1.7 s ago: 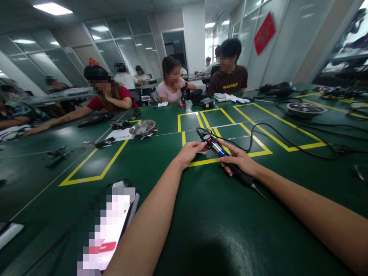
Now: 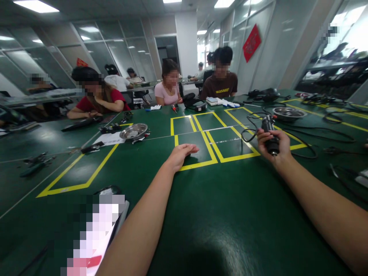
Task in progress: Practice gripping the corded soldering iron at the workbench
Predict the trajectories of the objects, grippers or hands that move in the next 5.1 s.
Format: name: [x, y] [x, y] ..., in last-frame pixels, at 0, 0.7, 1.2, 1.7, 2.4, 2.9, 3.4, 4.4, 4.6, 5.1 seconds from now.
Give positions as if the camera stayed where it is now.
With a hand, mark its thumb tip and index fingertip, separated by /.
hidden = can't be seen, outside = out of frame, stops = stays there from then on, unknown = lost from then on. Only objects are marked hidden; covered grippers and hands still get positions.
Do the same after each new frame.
black corded soldering iron with blue band: [270, 136] [282, 142] [248, 142] [216, 157] [214, 161] stops
right hand: [272, 133]/[262, 127] [286, 135]/[276, 129] [242, 140]/[240, 134] [214, 162]/[214, 147] [212, 168]/[209, 157] stops

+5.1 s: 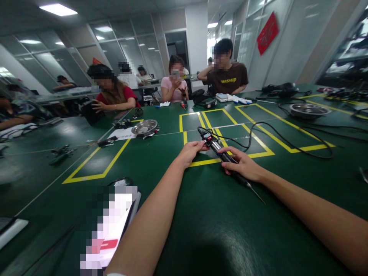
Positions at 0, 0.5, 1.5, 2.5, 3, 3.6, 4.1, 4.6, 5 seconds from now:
black corded soldering iron with blue band: [226, 157] [226, 158] [223, 158] [237, 141] [291, 137] [278, 130] [226, 153] [222, 156] [222, 156]
left hand: [206, 141]/[207, 145] [207, 143]/[207, 138] [203, 140]/[202, 135] [199, 136]/[201, 135] [198, 141]/[200, 139] [198, 141]/[199, 140] [198, 135]/[202, 140] [203, 140]/[204, 145] [202, 141]/[203, 146]
right hand: [223, 164]/[219, 153] [224, 167]/[219, 154] [223, 173]/[216, 170] [231, 149]/[229, 144] [291, 125]/[295, 127] [269, 127]/[276, 125] [223, 160]/[220, 160] [220, 165]/[217, 166] [221, 165]/[217, 166]

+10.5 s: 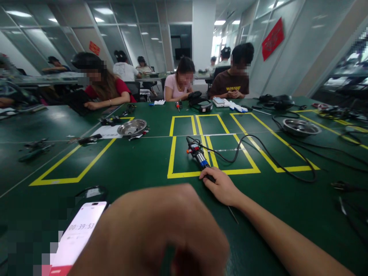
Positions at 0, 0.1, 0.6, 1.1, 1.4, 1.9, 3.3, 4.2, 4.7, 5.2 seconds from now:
black corded soldering iron with blue band: [208, 169] [210, 170] [203, 172] [204, 172] [203, 172] [207, 180] [208, 180] [208, 180] [206, 183] [204, 180]
right hand: [205, 179]/[201, 178] [205, 179]/[201, 178] [204, 181]/[202, 165] [201, 181]/[203, 170] [200, 180]/[201, 174] [201, 187]/[202, 184] [201, 189]/[207, 170] [201, 190]/[205, 171] [199, 196]/[207, 170] [199, 199]/[194, 186]

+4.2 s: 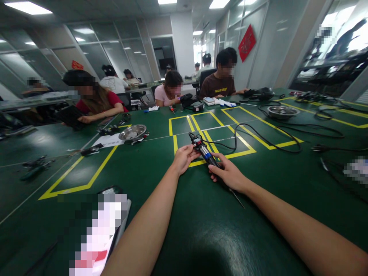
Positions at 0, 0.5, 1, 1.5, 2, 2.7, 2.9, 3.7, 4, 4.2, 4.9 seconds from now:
black corded soldering iron with blue band: [213, 161] [211, 163] [209, 161] [232, 145] [271, 142] [231, 151] [216, 154] [205, 159] stops
left hand: [194, 146]/[195, 146] [193, 146]/[195, 145] [192, 143]/[195, 143] [191, 143]/[194, 144] [191, 146]/[194, 145] [185, 144]/[187, 144] [183, 140]/[193, 145] [189, 144]/[189, 147] stops
right hand: [209, 167]/[209, 154] [209, 172]/[210, 152] [208, 176]/[202, 168] [230, 148]/[229, 143] [273, 140]/[275, 136] unknown

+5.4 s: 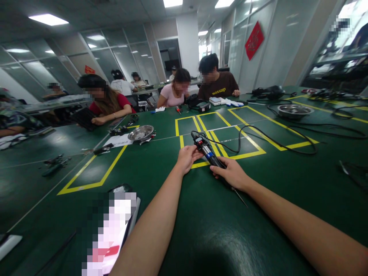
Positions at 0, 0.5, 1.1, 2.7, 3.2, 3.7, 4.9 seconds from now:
black corded soldering iron with blue band: [214, 160] [214, 160] [214, 160] [245, 141] [251, 139] [256, 137] [218, 160]
left hand: [197, 146]/[197, 147] [195, 144]/[198, 145] [194, 144]/[195, 144] [187, 141]/[188, 142] [190, 142]/[190, 144] [197, 144]/[192, 143] [198, 143]/[201, 144]
right hand: [211, 167]/[211, 164] [211, 167]/[210, 163] [212, 168]/[212, 161] [240, 145]/[236, 141] unknown

